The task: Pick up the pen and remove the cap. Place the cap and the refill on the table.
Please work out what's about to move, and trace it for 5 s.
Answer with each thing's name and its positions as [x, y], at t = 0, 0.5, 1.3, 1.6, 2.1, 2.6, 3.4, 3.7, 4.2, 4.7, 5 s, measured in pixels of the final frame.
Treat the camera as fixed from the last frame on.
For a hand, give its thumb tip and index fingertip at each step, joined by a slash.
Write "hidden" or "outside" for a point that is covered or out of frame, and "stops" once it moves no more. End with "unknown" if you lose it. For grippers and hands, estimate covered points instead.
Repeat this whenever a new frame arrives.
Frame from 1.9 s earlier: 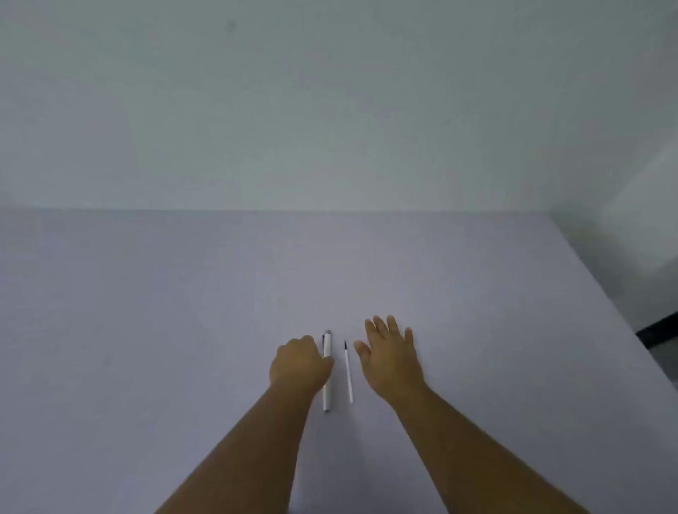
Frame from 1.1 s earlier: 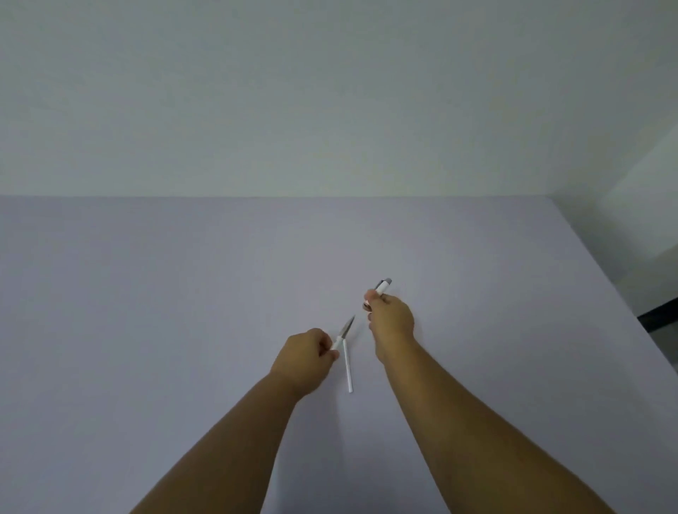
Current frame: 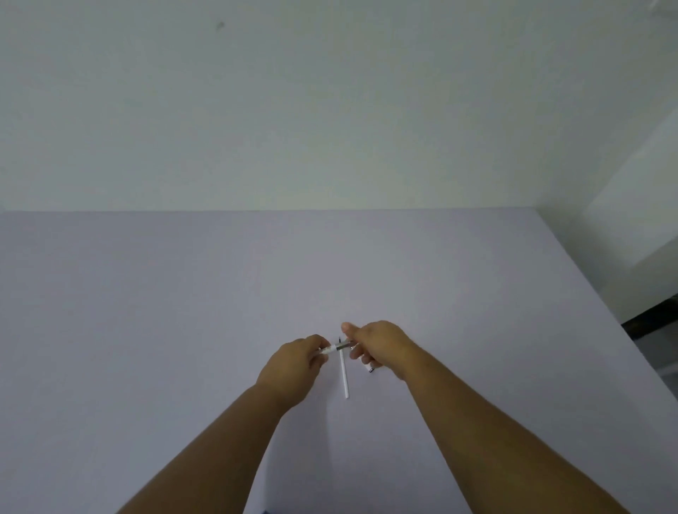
white pen barrel: [325, 351] [325, 342] [320, 333] [320, 332] [317, 331] [318, 331] [319, 325] [320, 321] [312, 334] [315, 349] [318, 347]
silver pen tip section: [345, 344] [343, 337] [335, 331] [336, 330] [337, 329] [336, 330] [346, 321] [349, 308] [380, 308] [370, 349] [368, 349]
clear refill with black and yellow ink: hidden hidden hidden hidden hidden hidden hidden [332, 321] [326, 322] [327, 335] [330, 334]
left hand: [322, 348]/[325, 347] [321, 339]/[330, 349] [318, 327]/[324, 340] [316, 326]/[322, 338] [315, 327]/[321, 339] [314, 326]/[321, 337] [316, 321]/[323, 331] [319, 320]/[328, 320] [314, 330]/[326, 327] [315, 347]/[326, 343] [319, 346]/[330, 342]
right hand: [346, 321]/[348, 347] [338, 322]/[341, 333] [336, 327]/[334, 332] [338, 329]/[338, 329] [336, 320]/[336, 329] [334, 325]/[335, 326] [338, 329]/[336, 315] [347, 310]/[342, 305] [379, 310]/[374, 308] [372, 350]/[372, 348] [370, 348]/[372, 344]

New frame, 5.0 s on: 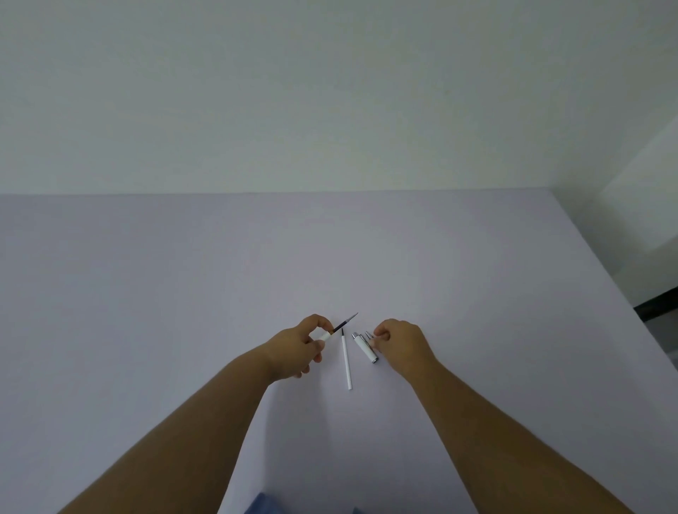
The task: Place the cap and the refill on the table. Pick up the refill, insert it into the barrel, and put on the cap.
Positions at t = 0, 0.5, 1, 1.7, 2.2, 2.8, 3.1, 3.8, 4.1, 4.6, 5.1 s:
white pen barrel: [321, 339] [328, 333] [324, 337] [304, 338] [321, 339] [336, 331] [326, 334] [331, 331] [337, 327] [337, 320] [339, 321]
silver pen tip section: [373, 338] [378, 341] [378, 341] [378, 341] [378, 341] [378, 341] [372, 336] [366, 295] [355, 305] [354, 308] [357, 313]
white refill with black tip: [346, 359] [346, 359] [346, 359] [330, 352] [353, 313] [350, 320] [339, 320] [345, 319] hidden hidden hidden
clear refill with black and yellow ink: [334, 331] [388, 306] [398, 347] [401, 355] stops
left hand: [321, 337]/[333, 333] [328, 333]/[338, 324] [321, 340]/[329, 339] [302, 344]/[308, 337] [322, 345]/[327, 340] [338, 335]/[342, 332] [330, 338]/[337, 326] [335, 335]/[345, 321] [340, 332]/[342, 325] [335, 325]/[340, 322] [335, 327]/[340, 326]
right hand: [375, 338]/[376, 334] [397, 295]/[390, 303] [389, 326]/[395, 334] [345, 356]/[342, 357] [356, 310]/[353, 316] [354, 303]/[355, 311] [380, 330]/[382, 335] [371, 293]/[366, 295] [359, 308]/[353, 299] [351, 290]/[360, 304] [354, 294]/[362, 314]

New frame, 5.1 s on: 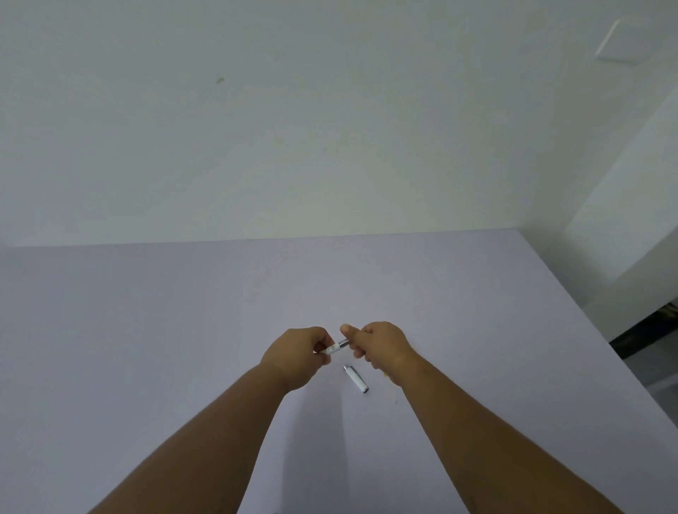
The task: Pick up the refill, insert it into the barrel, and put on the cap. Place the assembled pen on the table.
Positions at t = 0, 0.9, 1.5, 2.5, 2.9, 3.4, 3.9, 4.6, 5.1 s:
white pen barrel: [329, 350] [326, 355] [330, 355] [316, 376] [321, 382] [333, 387] stops
white pen cap with clip: [356, 379] [356, 379] [356, 379] [350, 375] [354, 357] [349, 332] [343, 336] [329, 355] [334, 353]
silver pen tip section: [345, 342] [345, 346] [346, 349] [322, 337] [329, 342] [341, 353] hidden hidden hidden
clear refill with black and yellow ink: [384, 377] [384, 377] [384, 377] [384, 377] hidden hidden hidden [378, 368] [356, 370]
left hand: [326, 355]/[330, 354] [323, 358]/[326, 355] [324, 356]/[329, 353] [326, 367]/[321, 366] [333, 376]/[327, 371] [346, 382]/[341, 375] [345, 377]/[341, 371] [344, 382]/[330, 376] [346, 381]/[331, 377]
right hand: [343, 325]/[350, 343] [344, 339]/[344, 341] [348, 341]/[347, 345] [346, 370]/[355, 367] [356, 351]/[356, 368] [352, 331]/[342, 336] [340, 333]/[337, 341] [385, 369]/[385, 370] [358, 369]/[360, 373]

